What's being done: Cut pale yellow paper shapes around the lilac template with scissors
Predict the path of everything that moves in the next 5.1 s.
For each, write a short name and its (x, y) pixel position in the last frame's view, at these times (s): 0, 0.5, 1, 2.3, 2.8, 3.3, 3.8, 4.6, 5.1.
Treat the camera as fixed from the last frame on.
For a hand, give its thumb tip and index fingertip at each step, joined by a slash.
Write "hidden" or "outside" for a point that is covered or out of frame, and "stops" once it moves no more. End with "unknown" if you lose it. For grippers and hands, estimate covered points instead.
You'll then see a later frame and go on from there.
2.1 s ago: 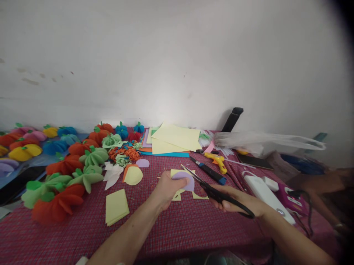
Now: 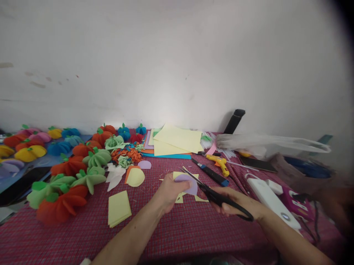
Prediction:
black scissors: (215, 196) (215, 196) (215, 196) (222, 196) (222, 191) (221, 186) (221, 182) (195, 185) (205, 167)
lilac paper template: (188, 184) (188, 184) (187, 184) (189, 189) (190, 192) (191, 196) (190, 195) (192, 198) (191, 178)
pale yellow paper shape: (181, 176) (181, 176) (181, 176) (182, 179) (183, 181) (185, 184) (185, 182) (188, 175) (190, 170)
left hand: (194, 184)/(194, 182) (194, 184)/(194, 182) (193, 184)/(193, 182) (193, 190)/(196, 187) (194, 195)/(198, 190) (194, 198)/(195, 196) (193, 196)/(194, 195) (196, 200)/(194, 198) (194, 177)/(193, 172)

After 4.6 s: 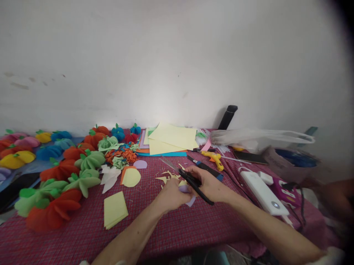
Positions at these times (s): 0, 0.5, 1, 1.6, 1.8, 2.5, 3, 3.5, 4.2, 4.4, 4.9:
black scissors: (189, 181) (199, 163) (190, 165) (214, 188) (216, 199) (197, 192) (196, 192) (195, 191) (196, 192) (196, 191) (201, 191)
lilac paper template: (187, 194) (186, 175) (177, 176) (172, 174) (172, 174) (174, 177) (174, 177) stops
pale yellow paper shape: (183, 172) (185, 167) (177, 168) (174, 167) (174, 166) (175, 168) (173, 168) (173, 167) (173, 167) (173, 168) hidden
left hand: (191, 196)/(189, 194) (188, 174)/(187, 168) (181, 170)/(181, 167) (176, 166)/(175, 166) (177, 167)/(175, 166) (179, 169)/(178, 169) (179, 169)/(178, 170) (179, 169)/(179, 170) (180, 170)/(179, 170) stops
right hand: (186, 190)/(183, 178) (191, 173)/(194, 161) (181, 175)/(187, 163) (213, 199)/(201, 188) (218, 212)/(204, 199) (197, 202)/(188, 195) (193, 201)/(187, 195) (192, 201)/(187, 195) (193, 200)/(189, 197) (195, 200)/(192, 200) (199, 201)/(195, 199)

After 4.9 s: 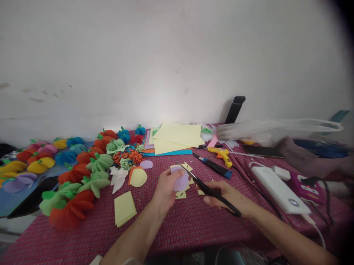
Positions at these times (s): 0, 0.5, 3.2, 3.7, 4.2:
black scissors: (207, 190) (212, 192) (220, 188) (222, 188) (223, 188)
lilac paper template: (180, 179) (182, 181) (188, 189) stops
left hand: (184, 172)/(184, 171) (188, 175)/(187, 174) (195, 184)/(195, 183) (196, 187)/(195, 185) (197, 188)/(196, 187)
right hand: (204, 201)/(201, 199) (212, 203)/(203, 196) (221, 202)/(213, 198) unknown

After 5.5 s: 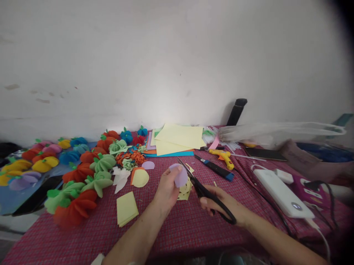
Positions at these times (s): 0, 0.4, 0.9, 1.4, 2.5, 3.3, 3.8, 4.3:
black scissors: (203, 191) (202, 191) (202, 190) (205, 182) (242, 182) stops
lilac paper template: (179, 175) (178, 175) (178, 175) (175, 172) (192, 165) (194, 162) (192, 167) (193, 208)
pale yellow paper shape: hidden hidden hidden hidden (189, 167) (140, 172) (142, 177) (143, 178)
left hand: (182, 167)/(182, 169) (183, 168)/(181, 169) (183, 167)/(181, 169) (178, 165)/(176, 164) (186, 168)/(185, 169) (137, 167)/(134, 168) (137, 173)/(135, 171) (115, 210)/(113, 203)
right hand: (201, 200)/(197, 197) (201, 200)/(199, 200) (201, 199)/(198, 198) (203, 185)/(204, 175) (197, 166)/(197, 171) (197, 162)/(196, 164) (195, 167)/(193, 168) (196, 196)/(192, 198)

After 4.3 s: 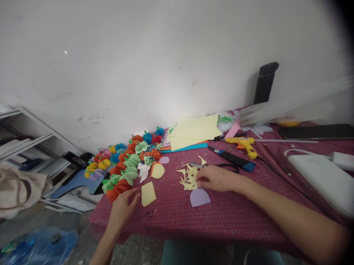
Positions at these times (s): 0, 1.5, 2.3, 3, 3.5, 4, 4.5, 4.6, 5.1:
lilac paper template: (200, 197) (200, 197) (200, 197) (200, 197) (200, 197) (200, 197) (199, 201) (198, 199) (195, 161)
pale yellow paper rectangle: hidden (149, 193) (192, 166) (194, 169) (192, 168) (187, 161) (191, 159) stops
pale yellow paper rectangle: hidden hidden hidden (174, 175) (148, 191) stops
left hand: (139, 194)/(138, 189) (140, 194)/(142, 195) (190, 183)/(194, 179) (165, 178)/(169, 178) (144, 192)/(141, 191) (186, 161)/(188, 163) (187, 158)/(189, 164) (186, 158)/(189, 163) (188, 161)/(193, 164)
right hand: (201, 186)/(200, 188) (199, 174)/(197, 176) (192, 171)/(188, 174) (193, 170)/(192, 179) (193, 171)/(194, 175) (194, 175)/(196, 178) (205, 203)/(201, 194) (205, 205)/(201, 197) (195, 160)/(198, 167)

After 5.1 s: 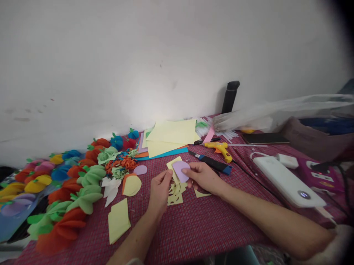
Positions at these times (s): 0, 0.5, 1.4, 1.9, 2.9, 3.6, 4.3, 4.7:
pale yellow paper rectangle: (175, 168) (179, 166) (179, 167) (180, 168) (180, 170) (181, 172) (182, 174) (184, 176)
left hand: (172, 172)/(178, 173) (177, 173)/(183, 175) (176, 173)/(181, 175) (176, 173)/(180, 171) (174, 173)/(176, 179) (175, 173)/(175, 181) (177, 175)/(176, 183) (168, 170)/(174, 174)
right hand: (182, 170)/(183, 177) (182, 172)/(185, 180) (183, 173)/(187, 176) (182, 175)/(181, 176) (182, 177)/(179, 177) (183, 181)/(178, 179) (183, 184)/(177, 181) (187, 184)/(181, 181)

